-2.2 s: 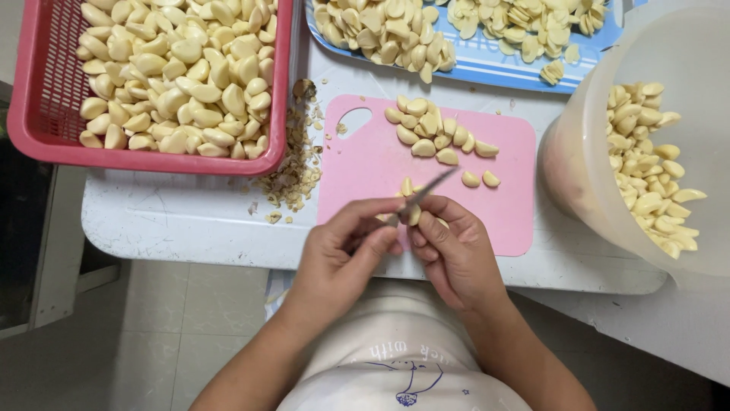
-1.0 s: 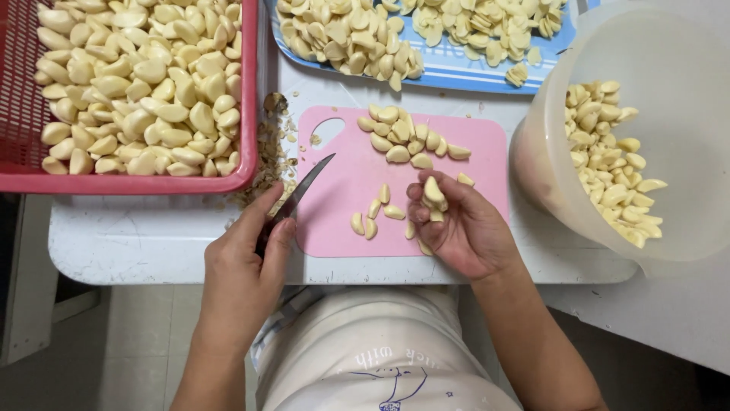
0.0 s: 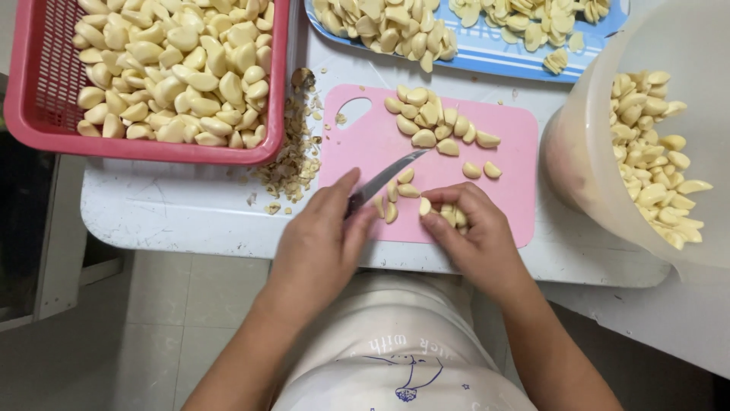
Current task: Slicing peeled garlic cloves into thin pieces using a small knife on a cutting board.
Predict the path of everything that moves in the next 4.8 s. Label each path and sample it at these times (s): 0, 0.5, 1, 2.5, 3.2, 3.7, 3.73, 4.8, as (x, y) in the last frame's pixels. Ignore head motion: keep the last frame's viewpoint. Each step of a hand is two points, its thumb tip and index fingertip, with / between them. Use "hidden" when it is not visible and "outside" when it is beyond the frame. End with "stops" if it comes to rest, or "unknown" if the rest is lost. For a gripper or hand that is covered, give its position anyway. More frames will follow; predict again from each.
small paring knife: (374, 186) (392, 183) (391, 188) (354, 162) (362, 172) (276, 147) (256, 147) (340, 200)
handful of peeled garlic cloves: (446, 213) (458, 188) (425, 190) (415, 199) (408, 194) (410, 203) (411, 202) (393, 192)
small peeled garlic clove: hidden hidden hidden (389, 189) (372, 205) (319, 171) (302, 156) hidden
left hand: (371, 214)/(357, 171) (379, 213)/(373, 185) (373, 215)/(370, 198) (377, 195)/(362, 157) (367, 211)/(349, 147) (314, 181)/(271, 105) (298, 169)/(252, 91) (323, 226)/(337, 189)
right hand: (427, 216)/(425, 198) (428, 185)/(426, 165) (406, 196)/(410, 182) (409, 200)/(401, 190) (390, 201)/(386, 187) (401, 192)/(400, 193) (400, 191)/(399, 192) (365, 191)/(360, 182)

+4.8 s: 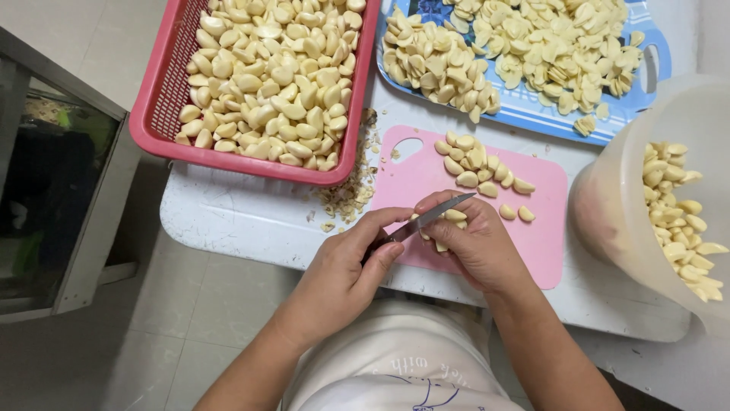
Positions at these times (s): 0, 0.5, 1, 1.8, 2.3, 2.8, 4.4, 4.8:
small paring knife: (413, 226) (391, 210) (282, 175) (214, 181) (204, 170) (213, 169) (374, 217) (366, 199)
handful of peeled garlic cloves: (447, 225) (428, 228) (377, 167) hidden hidden hidden hidden hidden
left hand: (396, 247)/(410, 217) (374, 234)/(381, 220) (278, 210)/(276, 189) (216, 212)/(214, 194) (208, 199)/(205, 183) (216, 199)/(210, 182) (370, 233)/(368, 206) (356, 225)/(354, 201)
right hand: (421, 222)/(418, 213) (391, 223)/(396, 217) (335, 175)/(335, 173) (235, 13)/(240, 20) (298, 118)/(297, 28) (215, 106)/(196, 59) unknown

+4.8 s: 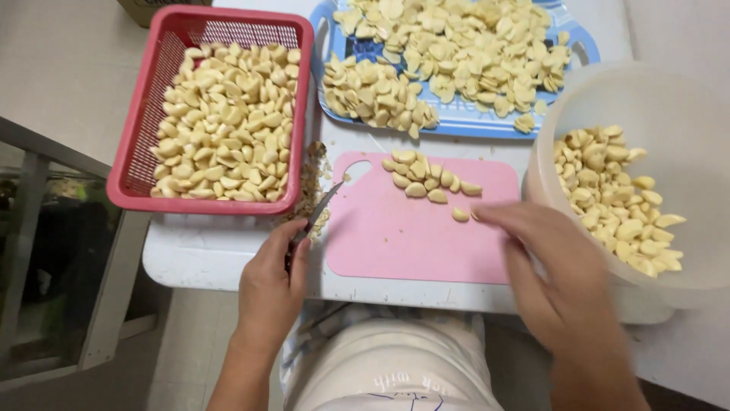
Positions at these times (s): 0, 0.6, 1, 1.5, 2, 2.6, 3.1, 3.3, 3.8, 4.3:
small paring knife: (311, 221) (366, 211) (413, 251) (380, 257) (327, 225) (374, 232) (472, 175) (484, 164) (413, 191) (332, 205)
small pile of peeled garlic cloves: (425, 177) (455, 188) (457, 196) (461, 207) (478, 207) (461, 202) (477, 202) (482, 205) (473, 199) (480, 205)
left hand: (305, 246)/(302, 225) (366, 242)/(351, 197) (405, 269)/(410, 246) (364, 282)/(369, 258) (326, 250)/(319, 211) (367, 256)/(358, 210) (459, 205)/(463, 155) (464, 199)/(473, 148) (433, 206)/(424, 160) (332, 236)/(329, 189)
right hand: (515, 241)/(489, 217) (384, 180)/(384, 164) (432, 196)/(432, 184) (466, 191)/(450, 181) (514, 229)/(513, 196) (474, 197)/(463, 169) (489, 210)/(494, 178) (483, 208)/(494, 174) (490, 206)/(486, 190) (447, 237)/(447, 221)

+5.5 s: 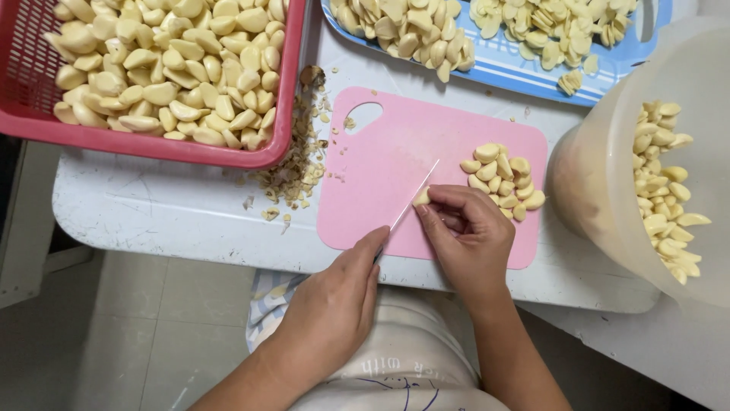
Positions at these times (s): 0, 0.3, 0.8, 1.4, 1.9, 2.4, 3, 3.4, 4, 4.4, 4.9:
left hand: (376, 273)/(384, 230) (373, 282)/(388, 234) (368, 280)/(381, 233) (368, 283)/(384, 234) (372, 277)/(387, 230) (369, 278)/(386, 232) (370, 273)/(386, 228) (367, 282)/(385, 235) stops

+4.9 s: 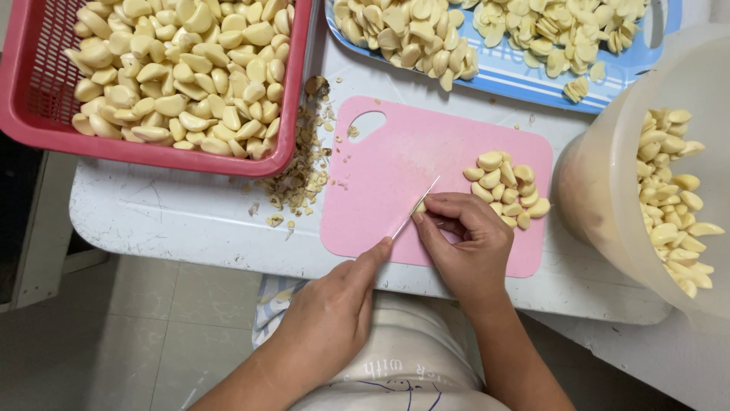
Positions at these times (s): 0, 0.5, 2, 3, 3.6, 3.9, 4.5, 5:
small paring knife: (403, 226) (408, 217) (406, 224) (407, 230) (404, 228) (406, 225) (412, 215) (401, 224)
left hand: (368, 288)/(387, 241) (376, 273)/(394, 232) (370, 289)/(390, 238) (369, 295)/(390, 246) (368, 292)/(388, 242) (370, 288)/(391, 239) (378, 276)/(398, 226) (369, 283)/(386, 241)

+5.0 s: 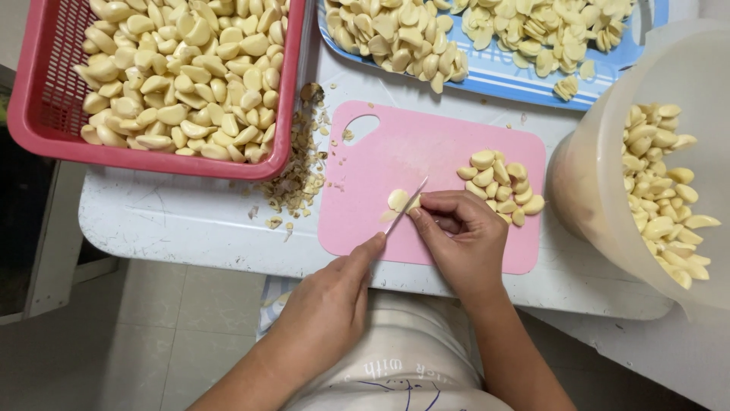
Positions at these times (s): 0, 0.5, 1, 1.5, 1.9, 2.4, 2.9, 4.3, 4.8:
left hand: (365, 280)/(381, 239) (363, 293)/(380, 246) (364, 287)/(383, 239) (372, 274)/(390, 231) (372, 278)/(387, 235) (360, 297)/(379, 248) (367, 287)/(385, 240) (360, 299)/(377, 251) (368, 287)/(385, 243)

